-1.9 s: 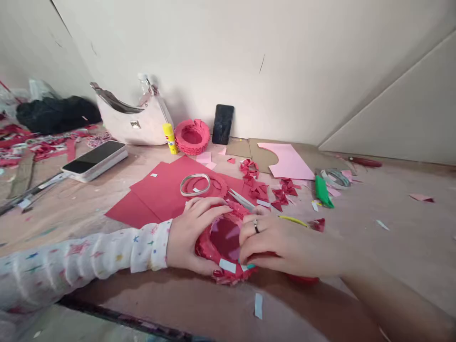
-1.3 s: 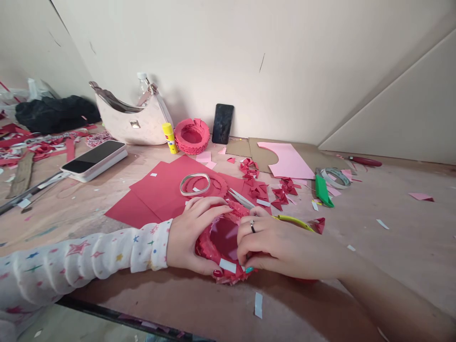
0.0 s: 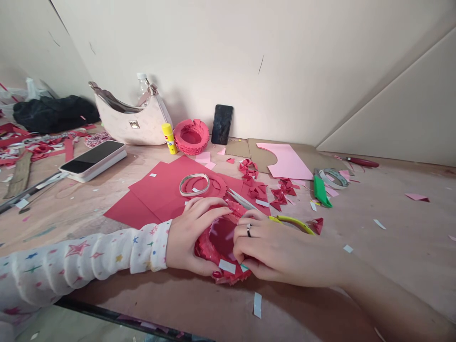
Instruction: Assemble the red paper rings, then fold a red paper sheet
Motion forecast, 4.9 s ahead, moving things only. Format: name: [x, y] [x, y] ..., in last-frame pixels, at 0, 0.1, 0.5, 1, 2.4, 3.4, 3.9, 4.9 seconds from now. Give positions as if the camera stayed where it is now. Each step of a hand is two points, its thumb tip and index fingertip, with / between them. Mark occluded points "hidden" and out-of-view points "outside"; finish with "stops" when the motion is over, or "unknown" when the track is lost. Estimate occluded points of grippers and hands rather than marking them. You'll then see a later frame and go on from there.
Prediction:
white tape backing strip: [244, 268] [244, 268] [246, 266] [246, 264] hidden [344, 248] stops

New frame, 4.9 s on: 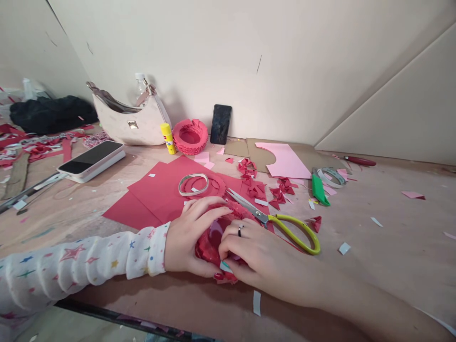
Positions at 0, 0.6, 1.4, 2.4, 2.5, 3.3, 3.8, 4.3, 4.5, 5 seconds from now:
white tape backing strip: [226, 267] [228, 270] [231, 275] [230, 275] [231, 273] [228, 268] [228, 268] [229, 268] [229, 267] [232, 265]
right hand: [227, 260]/[228, 267] [227, 262]/[231, 268] [237, 264]/[234, 269] [242, 261]/[240, 269] [243, 259]/[243, 270] [246, 268]/[251, 277] [244, 267]/[253, 277] [242, 262]/[245, 272] [237, 265]/[240, 269] [244, 259]/[248, 268]

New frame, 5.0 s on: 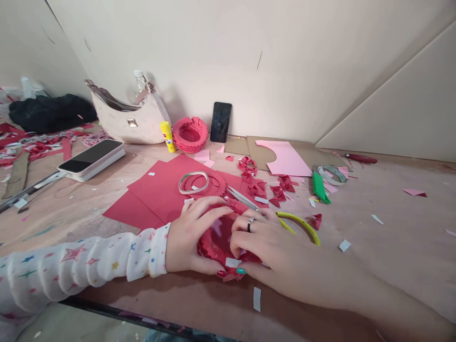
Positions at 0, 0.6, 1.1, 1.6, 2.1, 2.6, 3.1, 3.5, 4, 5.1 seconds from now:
stack of red and pink paper rings: [227, 241] [224, 242] [224, 242] [226, 239] [233, 239] [239, 239] stops
left hand: [228, 278]/[232, 212] [226, 276]/[231, 211] [228, 276]/[232, 212] [226, 266]/[231, 212] [237, 254]/[222, 262] [244, 255]/[225, 266] [238, 253]/[218, 264] [239, 252]/[219, 264] [239, 253]/[216, 266] [238, 254]/[222, 264]
right hand: [245, 256]/[249, 266] [235, 264]/[239, 279] [235, 264]/[235, 277] [235, 268]/[238, 263] [233, 270]/[249, 267] [235, 275]/[247, 266] stops

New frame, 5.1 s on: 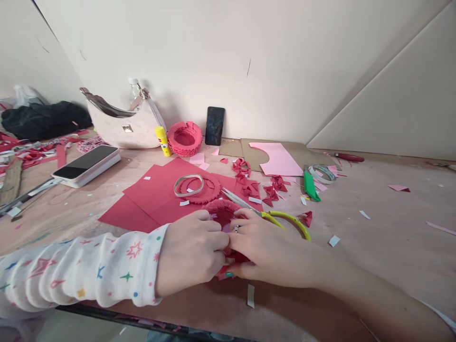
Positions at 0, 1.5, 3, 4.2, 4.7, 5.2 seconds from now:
white tape backing strip: [229, 260] [229, 262] hidden [254, 205] stops
left hand: [228, 250]/[213, 261] [229, 250]/[212, 258] [231, 235]/[227, 242] [209, 211]/[223, 184] [199, 188]/[205, 182] [182, 173]/[189, 172]
right hand: [225, 269]/[236, 261] [223, 272]/[237, 265] [232, 242]/[241, 258] [256, 193]/[253, 197] [253, 200]/[239, 204] [256, 217]/[262, 231]

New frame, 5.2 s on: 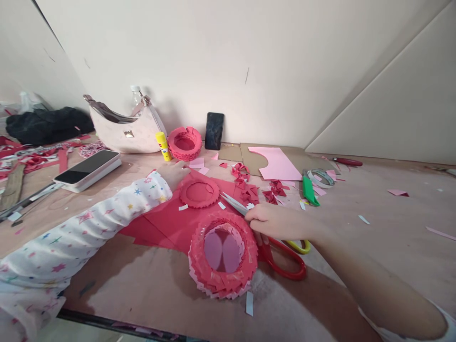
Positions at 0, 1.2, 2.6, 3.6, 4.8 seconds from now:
stack of red and pink paper rings: [223, 254] [223, 254] [228, 245] [228, 244] [231, 246]
flat red paper ring: [199, 192] [201, 178] [216, 192] [229, 240] [231, 239]
left hand: [182, 177]/[189, 176] [195, 195]/[203, 155] [210, 223]/[220, 157] [224, 275]/[228, 204] [220, 277]/[226, 251]
right hand: [254, 221]/[260, 235] [253, 219]/[252, 232] [238, 274]/[250, 207] [247, 268]/[245, 202] [245, 268]/[237, 209]

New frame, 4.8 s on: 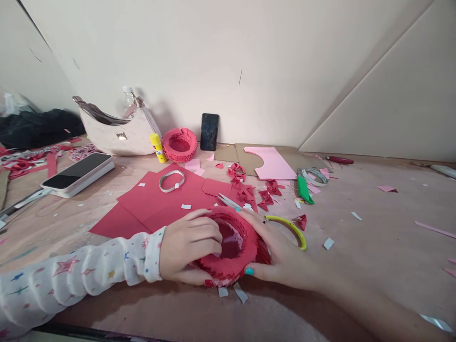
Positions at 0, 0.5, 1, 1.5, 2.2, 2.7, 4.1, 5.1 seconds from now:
stack of red and pink paper rings: [228, 248] [224, 249] [223, 257] [223, 257] [228, 257] [228, 255] [221, 264] [218, 264]
flat red paper ring: [227, 242] [223, 244] [223, 254] [222, 253] [227, 253] [227, 252] [220, 262] [216, 262]
left hand: [216, 282]/[223, 254] [211, 274]/[210, 262] [211, 306]/[203, 266] [206, 315]/[205, 263] [223, 305]/[215, 266] [222, 303]/[215, 269] outside/[197, 282] outside/[197, 281]
right hand: [242, 271]/[233, 211] [244, 275]/[232, 252] [233, 310]/[241, 280] [236, 318]/[234, 280] [230, 224]/[229, 223] [233, 223]/[228, 219] [236, 328]/[245, 284] [227, 329]/[239, 286]

